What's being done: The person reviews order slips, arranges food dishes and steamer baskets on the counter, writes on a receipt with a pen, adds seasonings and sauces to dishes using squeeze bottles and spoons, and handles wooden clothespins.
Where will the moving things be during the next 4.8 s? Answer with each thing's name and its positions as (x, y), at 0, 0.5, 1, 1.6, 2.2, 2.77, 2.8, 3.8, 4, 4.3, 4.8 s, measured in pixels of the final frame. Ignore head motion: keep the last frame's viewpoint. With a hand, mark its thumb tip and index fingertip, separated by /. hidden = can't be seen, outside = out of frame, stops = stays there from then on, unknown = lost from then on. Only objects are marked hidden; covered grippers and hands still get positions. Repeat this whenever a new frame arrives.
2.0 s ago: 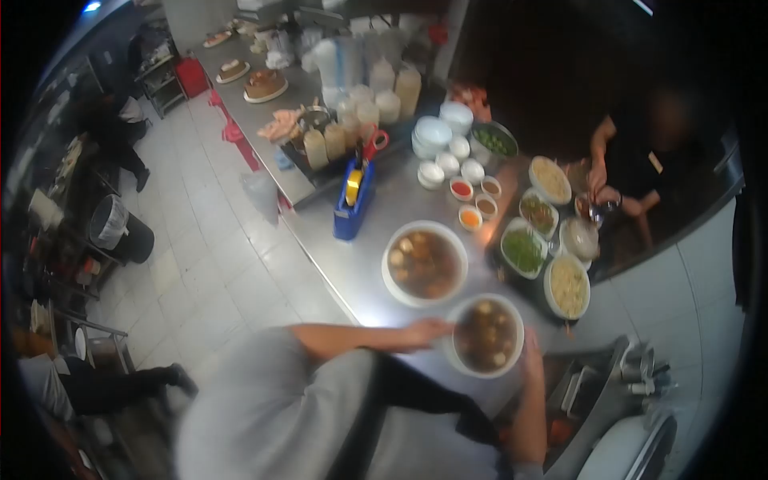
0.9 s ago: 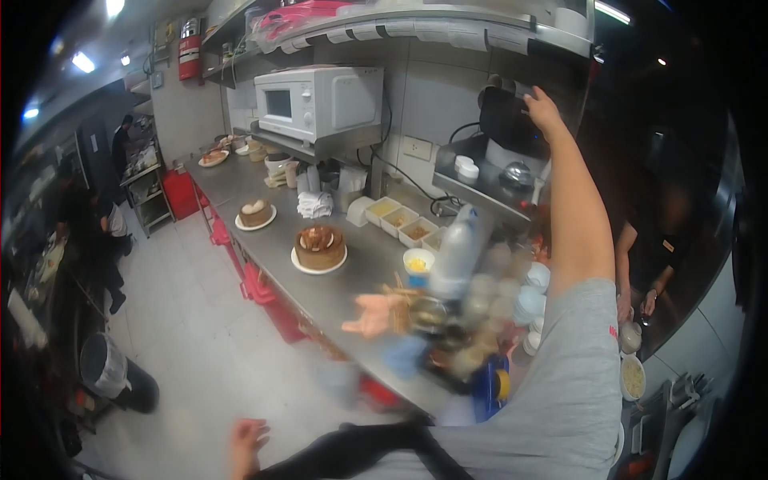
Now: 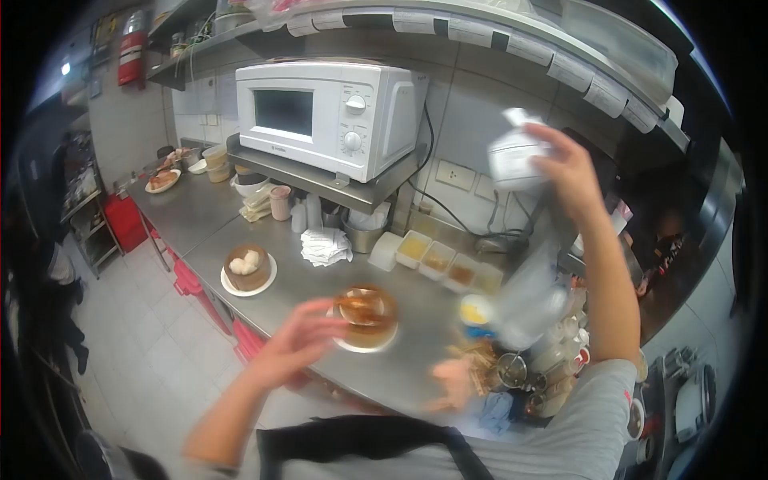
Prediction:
strip of white order slips: (518, 158) (309, 225) (298, 247) (292, 299) (290, 297) (283, 296) (285, 297) (292, 296) (292, 295) (292, 296) (278, 257)
white order slip: hidden hidden hidden (301, 333) (302, 329) (292, 289) (297, 266) (370, 8) hidden hidden hidden
left hand: (328, 347)/(329, 302) (290, 222)/(287, 200) (296, 285)/(298, 247) (294, 346)/(299, 306) (293, 344)/(298, 304) (293, 345)/(291, 304) (293, 344)/(291, 305) (297, 334)/(298, 304) (296, 334)/(297, 304) (293, 335)/(295, 305) (261, 251)/(258, 225)
right hand: (536, 165)/(528, 129) (341, 127)/(335, 108) (370, 134)/(365, 117) (314, 341)/(311, 327) (293, 344)/(293, 333) (314, 299)/(304, 284) (322, 282)/(306, 270) (368, 18)/(364, 3) (321, 26)/(310, 17) (370, 27)/(363, 12) (281, 186)/(286, 166)

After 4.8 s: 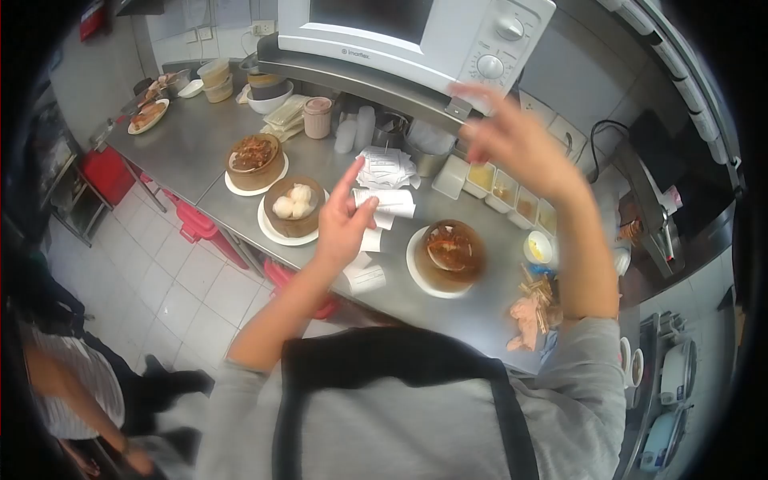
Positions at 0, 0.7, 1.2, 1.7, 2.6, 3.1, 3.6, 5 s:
strip of white order slips: (382, 206) (438, 235) (400, 251) (335, 248) (334, 253) (336, 252) (382, 224) (381, 258)
white order slip: hidden hidden (496, 194) (467, 75) outside hidden hidden hidden
left hand: (372, 206)/(358, 166) (380, 221)/(429, 225) (464, 84)/(473, 81) (365, 287)/(360, 266) (364, 291)/(359, 268) (365, 290)/(364, 270) (360, 214)/(386, 209) (379, 255)/(385, 254)
right hand: (468, 132)/(457, 95) (473, 249)/(464, 205) (517, 205)/(518, 162) (496, 77)/(475, 57) outside (356, 235)/(359, 209) (406, 230)/(404, 223) (423, 212)/(421, 202)

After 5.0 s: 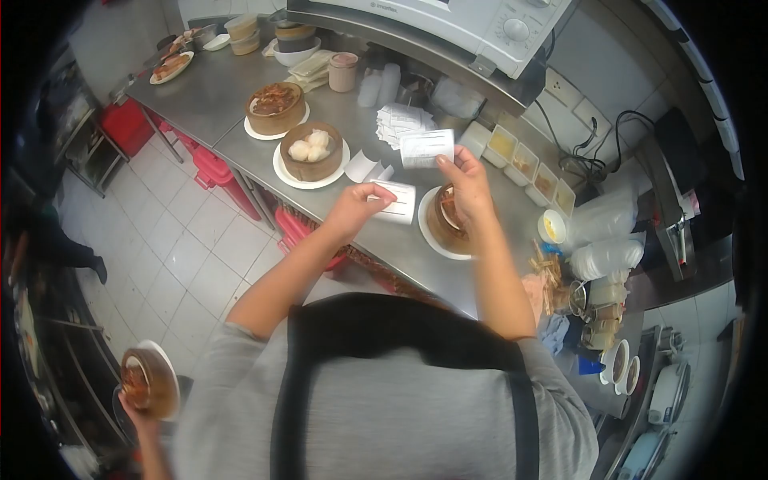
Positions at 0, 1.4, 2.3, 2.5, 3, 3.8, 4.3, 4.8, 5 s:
strip of white order slips: (391, 202) (317, 143) (347, 141) (351, 130) (348, 155) (358, 106) (274, 75) (193, 173) (177, 211)
white order slip: (427, 149) hidden hidden hidden (410, 168) (381, 147) (382, 114) outside hidden
left hand: (389, 198)/(396, 199) (314, 152)/(285, 121) (340, 160)/(331, 130) (347, 129)/(346, 121) (297, 157)/(320, 156) (346, 106)/(367, 103) (262, 83)/(275, 73) (181, 184)/(190, 172) (165, 224)/(173, 210)
right hand: (438, 159)/(437, 149) (370, 155)/(371, 137) (389, 135)/(377, 137) (388, 128)/(376, 112) (417, 158)/(396, 134) (389, 180)/(429, 134) (407, 112)/(420, 86) outside unknown

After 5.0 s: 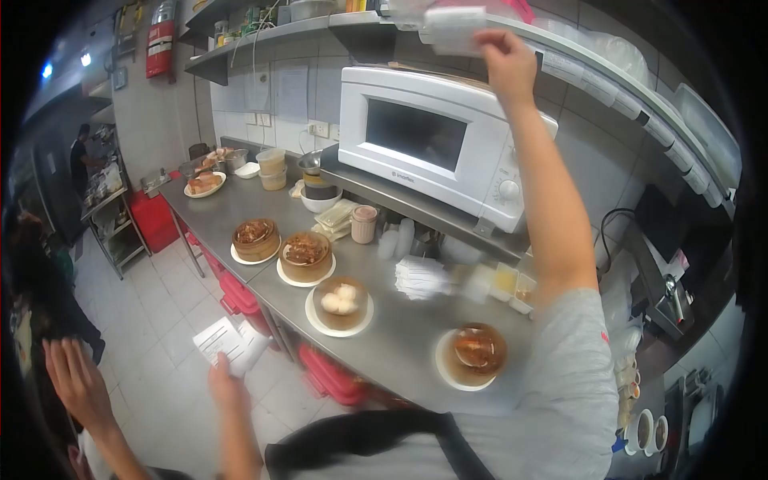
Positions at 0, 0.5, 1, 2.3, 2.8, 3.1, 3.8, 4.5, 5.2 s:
strip of white order slips: (229, 344) (223, 349) (247, 356) hidden hidden hidden hidden hidden hidden
white order slip: (455, 30) (471, 39) hidden hidden hidden hidden hidden hidden hidden
left hand: (219, 353)/(224, 342) (215, 361)/(217, 350) (240, 366)/(246, 359) unknown
right hand: (485, 47)/(476, 37) (492, 33)/(491, 27) (290, 101)/(313, 122) unknown

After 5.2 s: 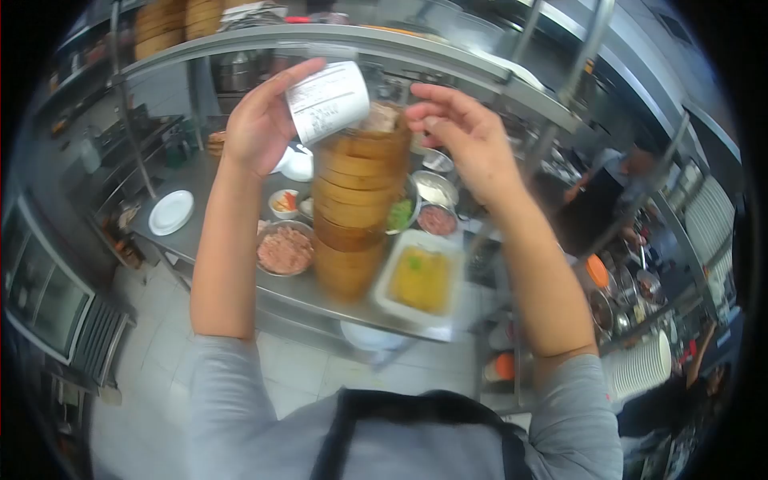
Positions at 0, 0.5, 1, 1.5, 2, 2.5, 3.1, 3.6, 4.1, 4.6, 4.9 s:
strip of white order slips: (328, 102) (608, 313) outside outside hidden hidden (664, 468) (713, 355) (710, 322) hidden hidden
left hand: (283, 75)/(317, 64) (616, 271)/(623, 276) outside/(609, 461) outside outside unknown
right hand: (426, 121)/(413, 93) (599, 353)/(601, 327) outside outside unknown

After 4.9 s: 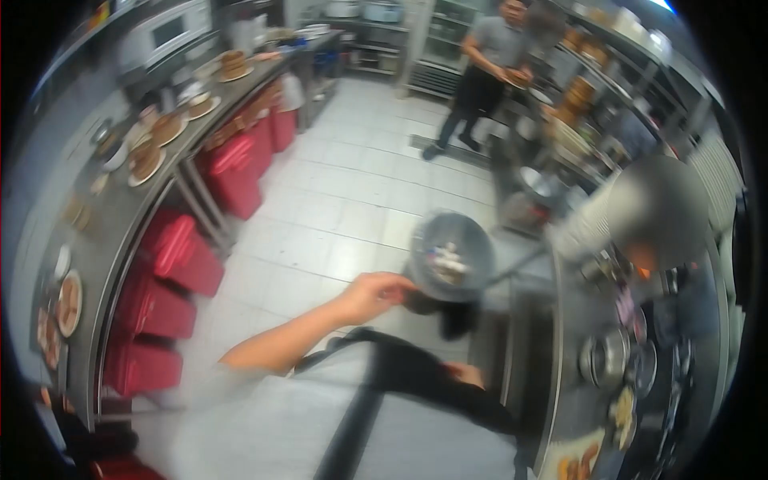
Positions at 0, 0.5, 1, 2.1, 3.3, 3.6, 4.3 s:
left hand: (397, 300)/(413, 287) (281, 195)/(287, 183) (271, 143)/(271, 137) (309, 90)/(308, 85) (288, 58)/(288, 60) (286, 41)/(285, 44) (321, 24)/(323, 24)
right hand: (449, 375)/(445, 363) (430, 292)/(429, 296) (344, 147)/(342, 146) (377, 138)/(375, 140) (349, 105)/(348, 107) (349, 76)/(348, 78) (335, 32)/(334, 33)

